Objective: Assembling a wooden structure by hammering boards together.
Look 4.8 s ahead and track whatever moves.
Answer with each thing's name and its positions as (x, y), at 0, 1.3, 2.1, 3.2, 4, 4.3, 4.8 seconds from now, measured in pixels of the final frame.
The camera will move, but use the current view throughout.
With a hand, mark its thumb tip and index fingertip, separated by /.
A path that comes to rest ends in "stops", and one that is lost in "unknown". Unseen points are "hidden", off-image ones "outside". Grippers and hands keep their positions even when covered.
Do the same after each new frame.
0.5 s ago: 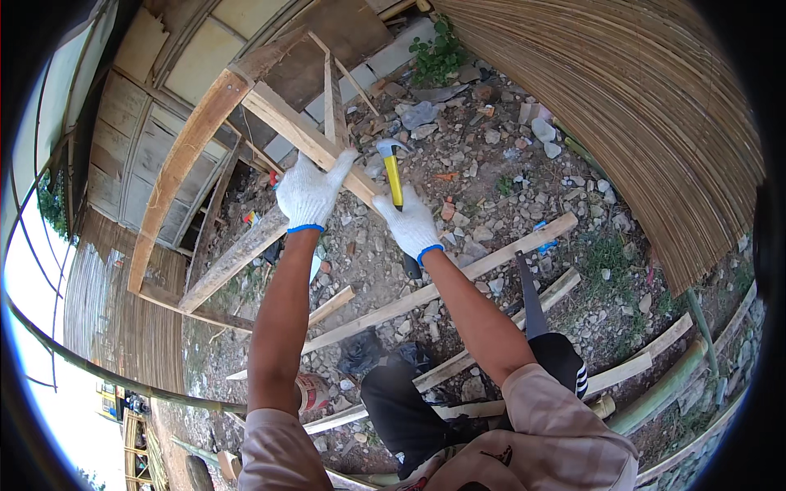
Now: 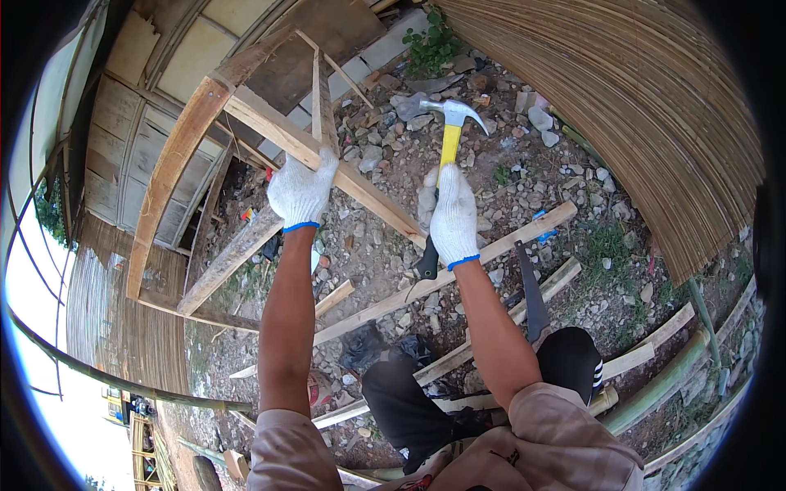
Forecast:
claw hammer with yellow and black handle: (446, 172) (402, 193) (398, 155) (447, 137) (404, 181) (415, 174) (463, 182)
left hand: (329, 148)/(304, 156) (327, 149)/(306, 156) (323, 154)/(301, 161) (320, 152)/(301, 160) (320, 154)/(301, 161) (325, 153)/(302, 160) (316, 218)/(284, 179)
right hand: (439, 165)/(423, 185) (394, 192)/(399, 213) (399, 141)/(404, 175) (449, 119)/(440, 153) (400, 182)/(420, 205) (410, 175)/(417, 207) (456, 183)/(447, 178)

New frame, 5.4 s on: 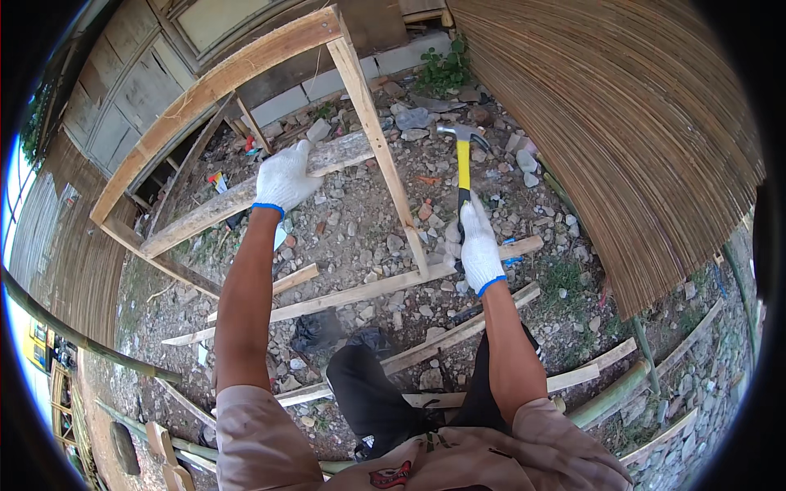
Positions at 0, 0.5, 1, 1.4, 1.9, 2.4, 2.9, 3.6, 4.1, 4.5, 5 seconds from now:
claw hammer with yellow and black handle: (464, 187) (583, 167) (535, 175) (556, 190) (438, 197) (446, 188) (484, 174) (440, 191) (459, 183) (453, 181) (516, 158)
right hand: (470, 199)/(459, 194) (576, 166)/(557, 170) (517, 177)/(503, 188) (538, 181)/(520, 189) (475, 200)/(464, 218) (453, 208)/(446, 222) (481, 191)/(472, 206) (464, 195)/(454, 208) (463, 198)/(462, 219) (456, 195)/(452, 215) (495, 169)/(482, 187)

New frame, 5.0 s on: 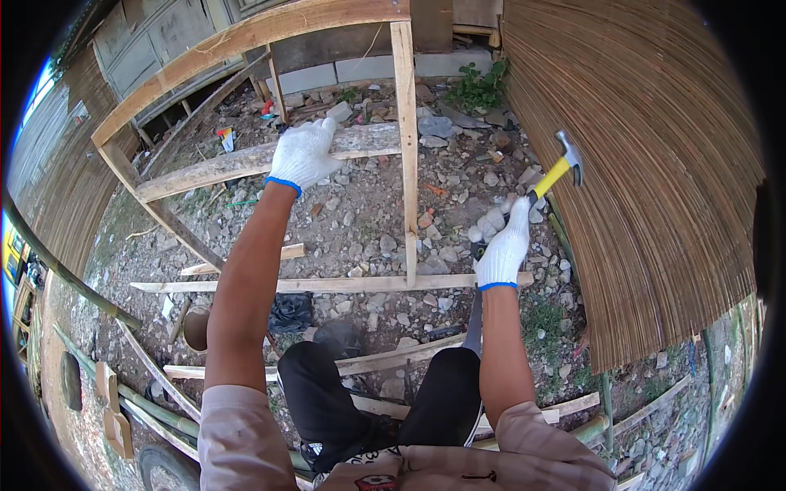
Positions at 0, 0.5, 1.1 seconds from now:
claw hammer with yellow and black handle: (537, 193) (449, 205) (445, 205)
right hand: (513, 199)/(495, 212) (469, 211)/(460, 231) (443, 218)/(435, 234)

